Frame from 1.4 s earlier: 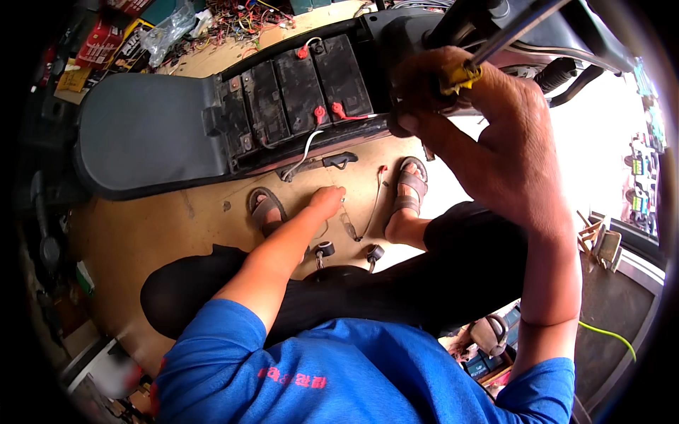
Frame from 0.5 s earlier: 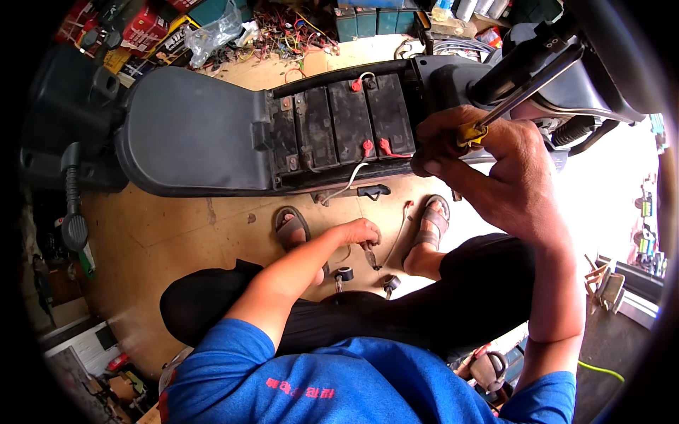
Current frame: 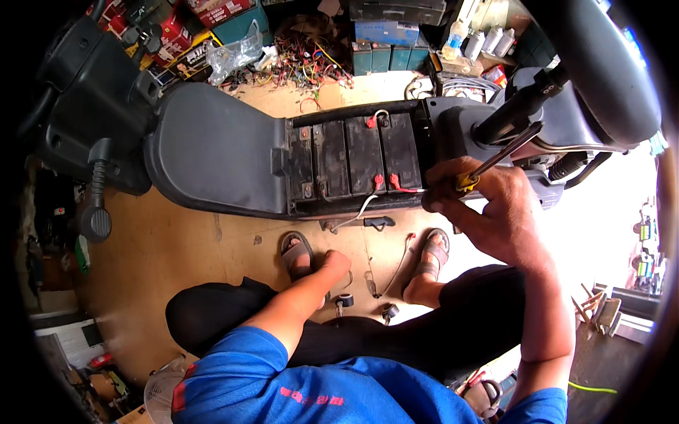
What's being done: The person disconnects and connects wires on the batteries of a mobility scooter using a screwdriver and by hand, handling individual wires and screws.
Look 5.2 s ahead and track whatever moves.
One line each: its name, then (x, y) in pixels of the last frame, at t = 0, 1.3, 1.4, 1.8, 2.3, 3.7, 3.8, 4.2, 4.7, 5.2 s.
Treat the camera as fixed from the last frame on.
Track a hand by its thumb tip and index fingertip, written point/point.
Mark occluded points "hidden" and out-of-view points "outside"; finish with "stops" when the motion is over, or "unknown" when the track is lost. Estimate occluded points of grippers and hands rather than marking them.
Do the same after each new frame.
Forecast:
screwdriver with yellow collar and dark handle: (467, 182) (429, 166) (428, 162) (441, 145) (403, 149) (383, 149) (388, 143) (424, 121) (422, 125) (428, 126)
short red jumper wire: (349, 281) (344, 250) (343, 242) hidden hidden (348, 174) (349, 172) (334, 114) (338, 126) (354, 123)
left hand: (339, 268)/(338, 267) (385, 257)/(378, 248) (376, 223)/(368, 215) (367, 195)/(356, 168) (399, 187)/(390, 208) (344, 128)/(381, 131) (345, 125)/(379, 130) (341, 131)/(363, 127) (326, 123)/(349, 138) (329, 127)/(354, 139)
right hand: (447, 199)/(443, 183) (440, 199)/(442, 189) (428, 195)/(440, 183) (438, 171)/(448, 161) (400, 172)/(413, 165) (374, 180)/(369, 155) (374, 175)/(372, 154) (401, 131)/(401, 146) (401, 134)/(402, 155) (403, 135)/(397, 149)

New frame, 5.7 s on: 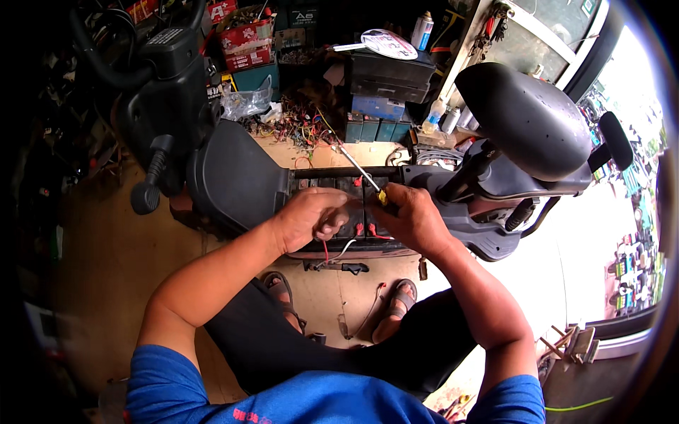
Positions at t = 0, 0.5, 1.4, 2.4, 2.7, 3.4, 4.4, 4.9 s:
screwdriver with yellow collar and dark handle: (382, 196) (394, 185) (387, 189) (369, 197) (378, 186) (331, 165) (314, 174) (319, 173)
short red jumper wire: (325, 245) (327, 235) hidden (315, 246) (306, 238) hidden hidden (290, 157)
small metal terminal screw: hidden (364, 206) (359, 197) (351, 191) (350, 189) hidden hidden hidden
left hand: (346, 192)/(355, 205) (347, 198)/(349, 200) (350, 195)/(351, 192) (332, 204)/(343, 204) (331, 194)/(343, 191) (305, 172)/(307, 170) (298, 176)/(300, 174) (301, 177)/(303, 175)
right hand: (374, 210)/(384, 206) (368, 206)/(370, 202) (366, 197)/(363, 198) (373, 199)/(372, 195) (361, 199)/(360, 195) (316, 177)/(322, 182) (314, 181)/(317, 179) (318, 183)/(321, 179)

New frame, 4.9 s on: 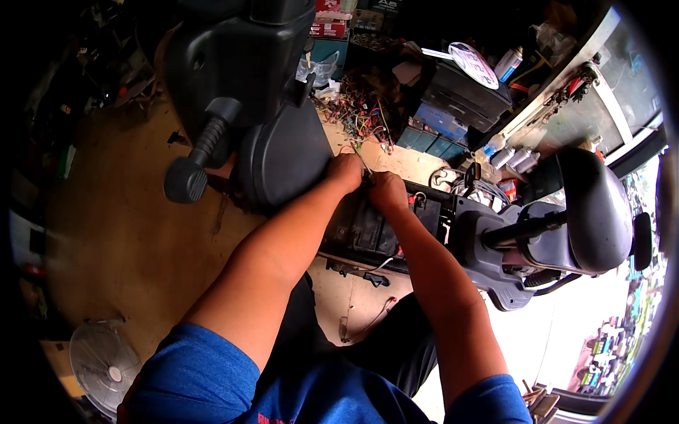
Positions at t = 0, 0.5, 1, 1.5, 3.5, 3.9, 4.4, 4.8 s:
screwdriver with yellow collar and dark handle: (372, 175) (370, 174) (370, 174) (370, 173) (397, 168) (385, 170) stops
left hand: (352, 173)/(355, 171) (351, 174)/(353, 171) (353, 171)/(352, 163) (353, 171)/(352, 165) (381, 180)/(376, 175) (374, 176)/(370, 170) stops
right hand: (369, 185)/(372, 181) (367, 185)/(372, 184) (370, 184)/(372, 185) (365, 183)/(373, 183) (415, 144)/(419, 120) (392, 150)/(394, 125) (384, 149)/(386, 126) (387, 149)/(388, 126)

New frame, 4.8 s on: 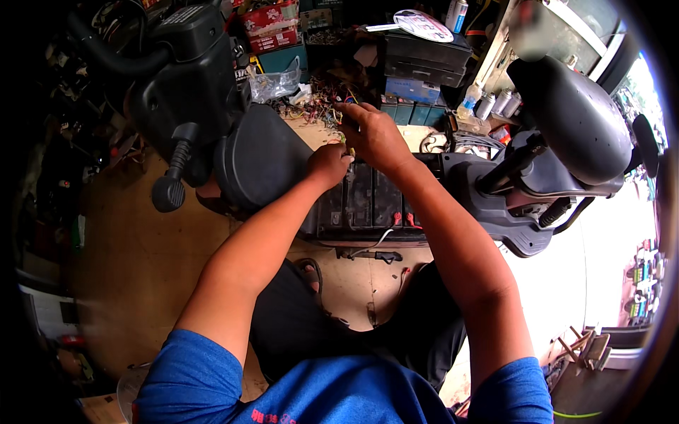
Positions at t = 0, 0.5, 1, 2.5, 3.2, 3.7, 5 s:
left hand: (352, 158)/(347, 154) (356, 158)/(346, 156) (356, 157)/(351, 155) (335, 165)/(328, 160) (338, 164)/(343, 162) (340, 164)/(346, 161) (347, 156)/(344, 150)
right hand: (345, 126)/(340, 105) (333, 127)/(334, 100) (336, 131)/(334, 106) (339, 133)/(330, 112) (344, 135)/(332, 107) (338, 132)/(330, 106) (341, 140)/(332, 114)

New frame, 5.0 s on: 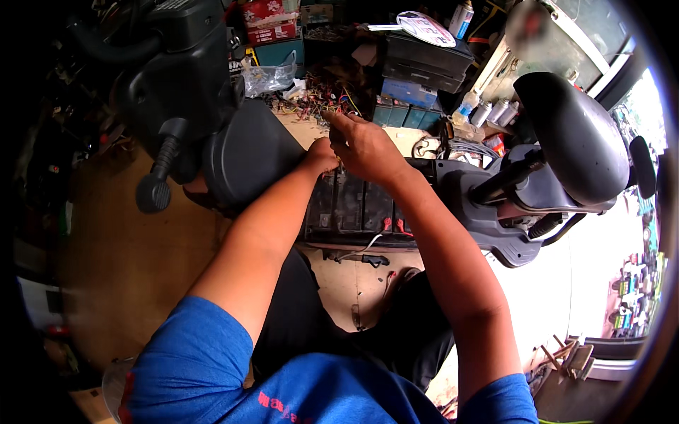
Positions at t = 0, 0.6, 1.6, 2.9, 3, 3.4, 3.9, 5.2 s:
screwdriver with yellow collar and dark handle: (339, 153) (332, 144) (342, 140) (328, 134) (339, 137) (382, 117) (384, 129) (387, 130)
left hand: (340, 156)/(338, 150) (347, 150)/(342, 137) (355, 155)/(353, 149) (315, 141)/(324, 134) (315, 145)/(326, 138) (315, 142)/(323, 139) (316, 135)/(327, 132) (321, 127)/(331, 127)
right hand: (338, 141)/(330, 115) (322, 140)/(318, 107) (339, 135)/(340, 120) (329, 129)/(334, 116) (340, 121)/(345, 107) (431, 102)/(433, 94) (448, 122)/(445, 111) (441, 128)/(435, 121)

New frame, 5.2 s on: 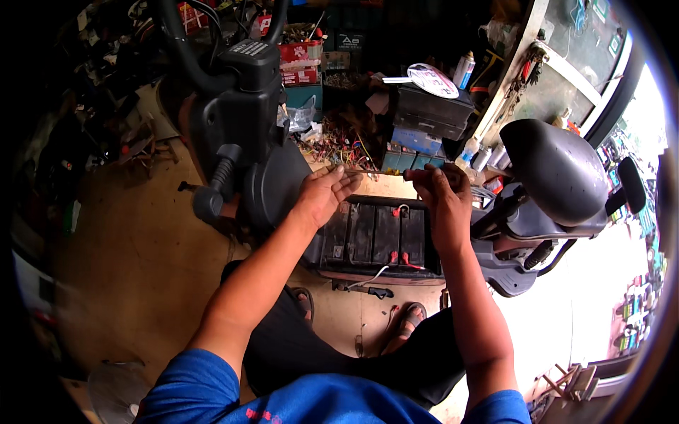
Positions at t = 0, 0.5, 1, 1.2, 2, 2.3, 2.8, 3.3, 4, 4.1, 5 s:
screwdriver with yellow collar and dark handle: (397, 173) (415, 168) (418, 169) (417, 172) (411, 185) (399, 197) (387, 200) (382, 201) (376, 200) (374, 200) (388, 190)
short red jumper wire: (343, 206) (343, 193) (344, 183) stops
left hand: (341, 168)/(349, 168) (350, 190)/(345, 185) (342, 202)/(339, 198) (339, 196)/(340, 190) (339, 205)/(341, 203) (342, 205)/(340, 206) (337, 209)/(339, 206) (336, 207)/(340, 206) (336, 206)/(341, 204) (336, 206)/(341, 204) (337, 192)/(337, 190)
right hand: (441, 170)/(436, 165) (460, 175)/(451, 175) (462, 173)/(454, 174) (460, 174)/(453, 175) (453, 179)/(448, 177) (431, 184)/(435, 181) (413, 186)/(419, 182) (406, 188)/(413, 182) (397, 187)/(403, 182) (396, 188)/(402, 183) (412, 178)/(418, 174)

